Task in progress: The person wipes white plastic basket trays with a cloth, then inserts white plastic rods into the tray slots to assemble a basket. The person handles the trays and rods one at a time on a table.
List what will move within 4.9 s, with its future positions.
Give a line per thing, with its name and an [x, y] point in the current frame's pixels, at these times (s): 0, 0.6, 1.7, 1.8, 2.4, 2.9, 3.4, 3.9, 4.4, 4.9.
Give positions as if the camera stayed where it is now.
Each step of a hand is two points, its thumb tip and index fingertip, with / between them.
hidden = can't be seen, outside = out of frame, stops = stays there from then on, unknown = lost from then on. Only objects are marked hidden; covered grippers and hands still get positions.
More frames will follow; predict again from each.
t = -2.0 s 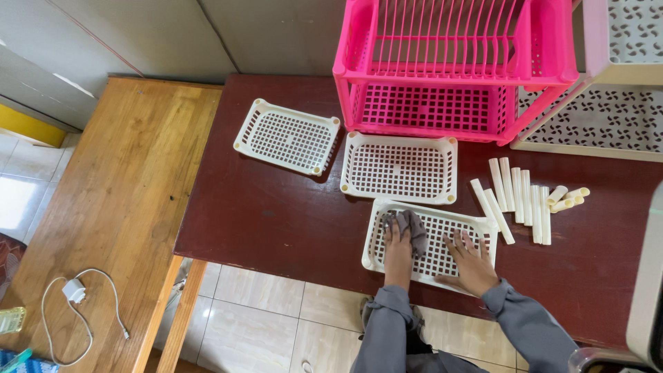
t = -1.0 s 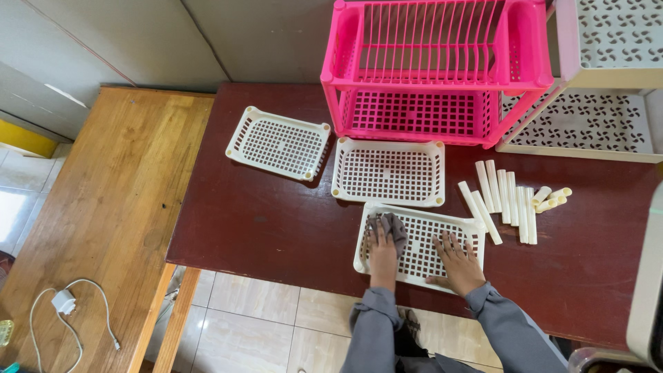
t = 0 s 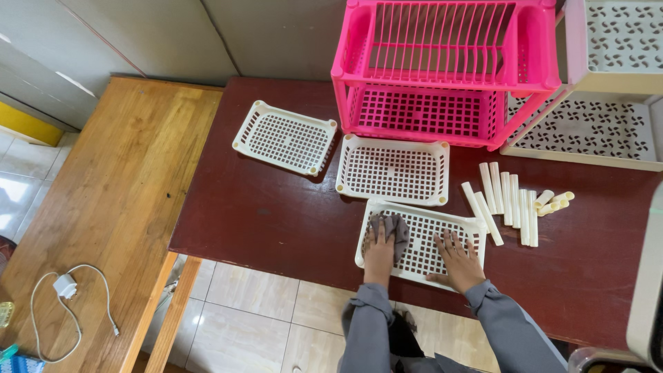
gray cloth: [390, 234] [390, 234] [401, 235] [417, 243] [418, 245] [412, 240] [419, 244] [421, 240] [422, 240] [401, 239]
left hand: [390, 246]/[392, 232] [392, 244]/[391, 234] [402, 245]/[402, 236] [413, 257]/[417, 246] [415, 260]/[420, 251] [411, 255]/[415, 246] [414, 260]/[422, 249] [419, 257]/[424, 244] [414, 259]/[423, 248] [395, 252]/[398, 242]

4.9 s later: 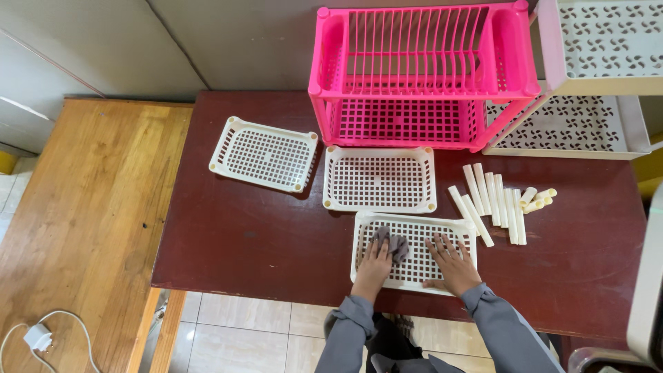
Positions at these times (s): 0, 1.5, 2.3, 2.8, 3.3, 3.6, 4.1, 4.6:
gray cloth: [391, 245] [361, 217] [364, 216] [358, 228] [363, 213] [358, 231] [360, 219] [359, 221]
left hand: [387, 258]/[388, 248] [364, 234]/[358, 216] [363, 220]/[359, 207] [365, 241]/[361, 226] [366, 221]/[360, 203] [365, 244]/[360, 231] [364, 231]/[358, 217] [363, 230]/[357, 217]

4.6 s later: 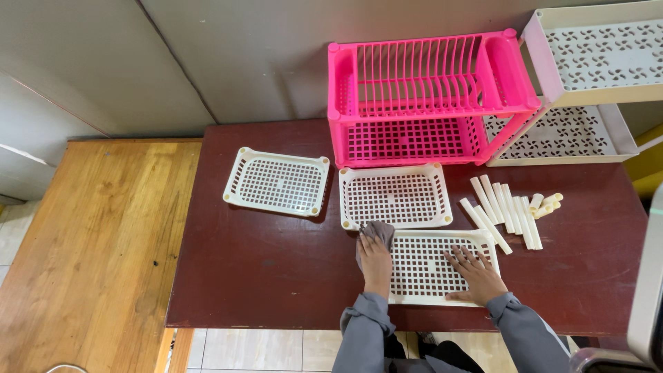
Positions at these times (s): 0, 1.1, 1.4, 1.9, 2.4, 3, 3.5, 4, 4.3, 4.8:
gray cloth: [376, 237] [375, 242] [377, 241] [373, 250] [376, 237] [378, 241] [388, 233] [382, 227] [383, 230] [387, 233]
left hand: [381, 246]/[373, 233] [383, 255]/[379, 242] [382, 254]/[376, 239] [382, 258]/[376, 247] [382, 248]/[377, 231] [380, 261]/[378, 244] [389, 235]/[382, 221] [385, 227]/[377, 224] [388, 237]/[380, 224] [385, 232]/[377, 225]

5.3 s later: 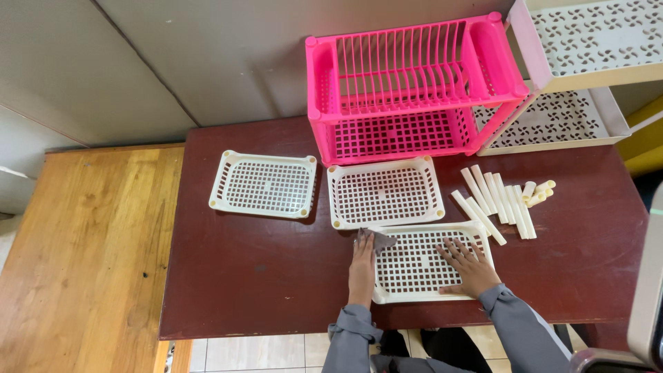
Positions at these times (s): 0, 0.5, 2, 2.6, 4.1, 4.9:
gray cloth: [378, 241] [446, 230] [580, 213] stops
white plastic basket tray: [426, 262] [424, 264] [431, 263] [422, 261] [272, 188] [263, 175]
white plastic basket tray: [385, 193] [385, 193] [385, 193] [385, 193] [396, 214] [401, 215]
left hand: [374, 250]/[371, 234] [447, 238]/[440, 219] [413, 262]/[398, 243] [372, 263]/[357, 253] [240, 223]/[235, 220] [329, 214]/[320, 198]
right hand: [439, 295]/[436, 248] [447, 285]/[452, 242] [495, 236]/[494, 225] [486, 237]/[479, 231] [417, 233]/[425, 233] [417, 239]/[426, 241]

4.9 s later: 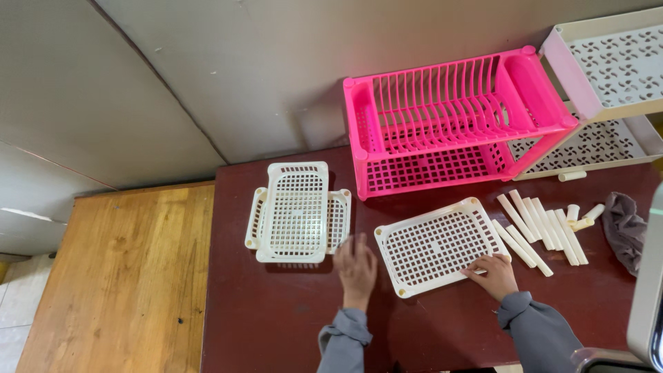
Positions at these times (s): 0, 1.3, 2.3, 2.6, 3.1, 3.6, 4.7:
white plastic basket tray: [441, 247] [450, 263] [464, 242] [461, 238] [458, 256] [440, 246] [460, 234]
long white plastic rod: [529, 251] [549, 250] [548, 238] stops
short white plastic rod: [582, 224] [582, 224] [586, 223] [504, 271] [502, 255] [506, 233] [528, 213]
left hand: [369, 250]/[361, 236] [485, 284]/[461, 255] [491, 253]/[480, 244] [454, 240]/[440, 228] [434, 234]/[424, 230] [461, 230]/[451, 224] [486, 219]/[477, 214]
right hand: [462, 271]/[470, 272] [537, 266]/[543, 253] [578, 227]/[586, 218] [503, 268]/[494, 264] [498, 256]/[503, 245] [500, 235]/[502, 223] [525, 219]/[535, 208]

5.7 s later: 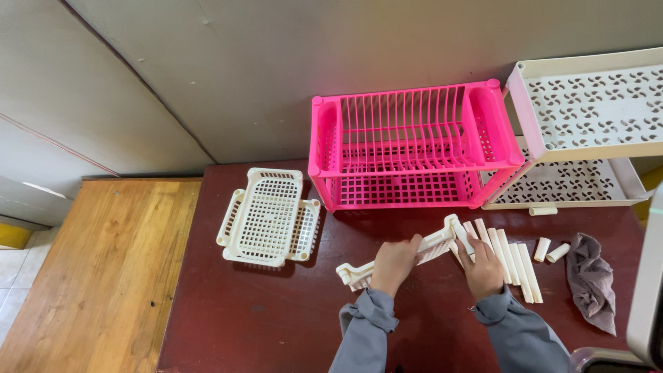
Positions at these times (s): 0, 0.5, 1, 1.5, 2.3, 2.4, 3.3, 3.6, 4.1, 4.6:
white plastic basket tray: [400, 256] [401, 256] [398, 254] [399, 254] [401, 254] [401, 254] [406, 264] [415, 280] [398, 265] [382, 252]
short white plastic rod: [464, 239] [464, 237] [466, 236] [464, 236] [468, 237] [469, 237] [475, 242] [483, 293] [440, 215] [407, 191]
short white plastic rod: [557, 253] [557, 253] [557, 253] [557, 253] [557, 253] [557, 253] [547, 249] [536, 245] [429, 239] [380, 262]
left hand: [421, 255]/[415, 245] [421, 256]/[415, 245] [446, 246]/[449, 204] [446, 245]/[455, 215] [450, 245]/[458, 212] [447, 247]/[459, 211] [455, 246]/[450, 226] [405, 293]/[379, 280] [387, 265]/[373, 265] [365, 252]/[366, 250]
right hand: [460, 244]/[472, 239] [471, 237]/[464, 236] [462, 246]/[469, 232] [472, 237]/[460, 239] [490, 232]/[466, 242] [504, 231]/[488, 240] [541, 258]/[543, 250] [535, 250]/[545, 243] [429, 248]/[430, 235] [378, 273]/[375, 257]

